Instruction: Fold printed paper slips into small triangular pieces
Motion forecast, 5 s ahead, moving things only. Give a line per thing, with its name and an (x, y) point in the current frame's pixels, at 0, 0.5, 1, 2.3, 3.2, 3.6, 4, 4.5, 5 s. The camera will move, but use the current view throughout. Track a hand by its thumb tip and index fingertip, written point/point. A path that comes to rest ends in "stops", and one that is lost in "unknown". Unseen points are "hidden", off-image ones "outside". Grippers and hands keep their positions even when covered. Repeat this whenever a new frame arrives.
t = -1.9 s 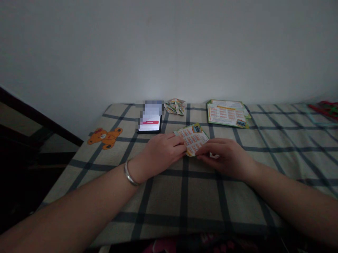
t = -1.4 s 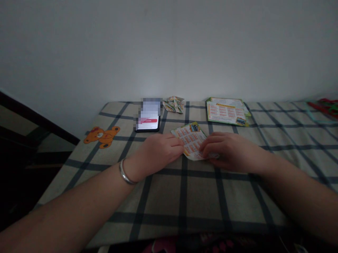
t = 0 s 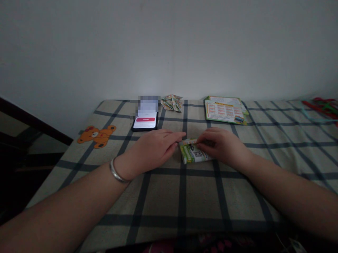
printed paper slip: (195, 151) (195, 149) (195, 150) (194, 150) (190, 147) stops
left hand: (175, 144)/(185, 136) (175, 148)/(186, 146) (173, 152)/(186, 149) (175, 152)/(183, 148) (173, 145)/(179, 142) (172, 143)/(180, 141) (170, 144)/(178, 138) (171, 137)/(178, 133) (174, 138)/(178, 136)
right hand: (199, 145)/(198, 146) (195, 141)/(195, 142) (195, 140)/(195, 141) (200, 160)/(194, 147) (196, 156)/(188, 144) (197, 151)/(188, 142) (200, 150)/(189, 141) (195, 154)/(184, 144) (195, 147)/(188, 134)

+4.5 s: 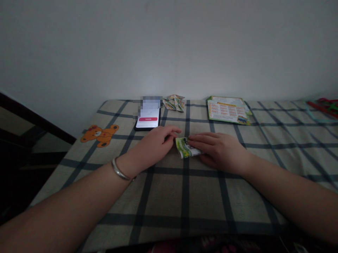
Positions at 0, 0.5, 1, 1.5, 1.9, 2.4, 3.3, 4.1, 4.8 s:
printed paper slip: (189, 147) (191, 145) (194, 144) (194, 143) (185, 139) (187, 139) (192, 143) stops
left hand: (174, 136)/(181, 132) (178, 137)/(181, 136) (180, 137)/(183, 134) (182, 137)/(183, 133) (174, 128)/(176, 125) (176, 132)/(179, 128) (177, 137)/(181, 136) (176, 139)/(179, 137) (178, 148)/(185, 148)
right hand: (199, 154)/(187, 144) (199, 147)/(191, 133) (201, 138)/(197, 132) (201, 136)/(198, 130) (199, 138)/(198, 129) (204, 135)/(201, 130) (202, 134)/(198, 133) stops

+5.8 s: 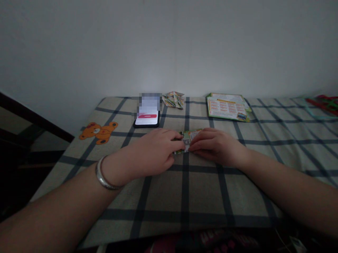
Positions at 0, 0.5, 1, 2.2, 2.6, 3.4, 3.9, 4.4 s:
left hand: (172, 154)/(184, 150) (172, 156)/(187, 154) (172, 156)/(186, 155) (167, 149)/(179, 159) (166, 150)/(176, 160) (168, 153)/(179, 156) (180, 155)/(188, 157) (176, 153)/(186, 157)
right hand: (195, 153)/(189, 153) (196, 154)/(187, 154) (195, 157)/(186, 155) (207, 151)/(203, 157) (213, 147)/(207, 155) (207, 152)/(201, 155) (200, 157)/(191, 156) (203, 156)/(196, 157)

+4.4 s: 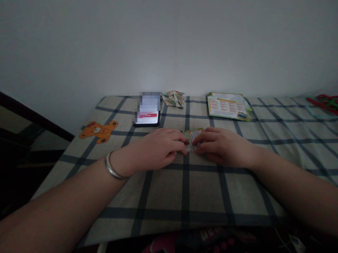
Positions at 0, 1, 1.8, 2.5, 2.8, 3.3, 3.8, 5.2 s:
left hand: (176, 152)/(186, 156) (175, 154)/(182, 148) (175, 143)/(178, 143) (179, 144)/(180, 144) (177, 143)/(182, 144) (178, 144)/(183, 146) (177, 145)/(182, 148) (173, 143)/(182, 147)
right hand: (203, 155)/(196, 156) (208, 152)/(198, 143) (210, 147)/(203, 148) (204, 155)/(197, 156) (207, 148)/(199, 146) (201, 143)/(197, 144) (201, 152)/(192, 145) (198, 145)/(186, 144)

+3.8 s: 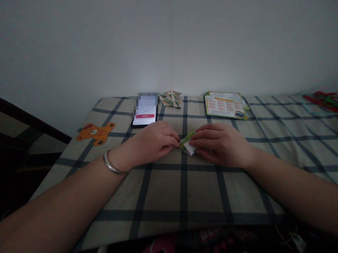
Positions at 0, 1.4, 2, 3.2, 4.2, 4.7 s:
left hand: (174, 145)/(179, 148) (170, 143)/(179, 147) (172, 144)/(179, 146) (172, 145)/(179, 147) (173, 154)/(181, 153) (167, 165)/(186, 155)
right hand: (198, 151)/(190, 145) (196, 145)/(183, 144) (194, 147)/(183, 144) (193, 148)/(182, 144) (196, 150)/(191, 148) (196, 152)/(191, 149)

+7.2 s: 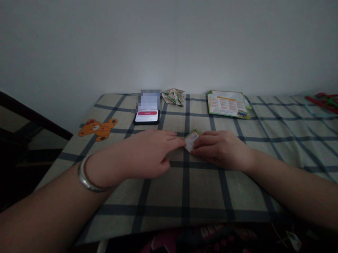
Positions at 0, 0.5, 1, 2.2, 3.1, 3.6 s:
left hand: (169, 158)/(186, 147) (171, 144)/(181, 145) (172, 143)/(181, 143) (176, 145)/(184, 146) (178, 148)/(185, 149) (175, 156)/(185, 155)

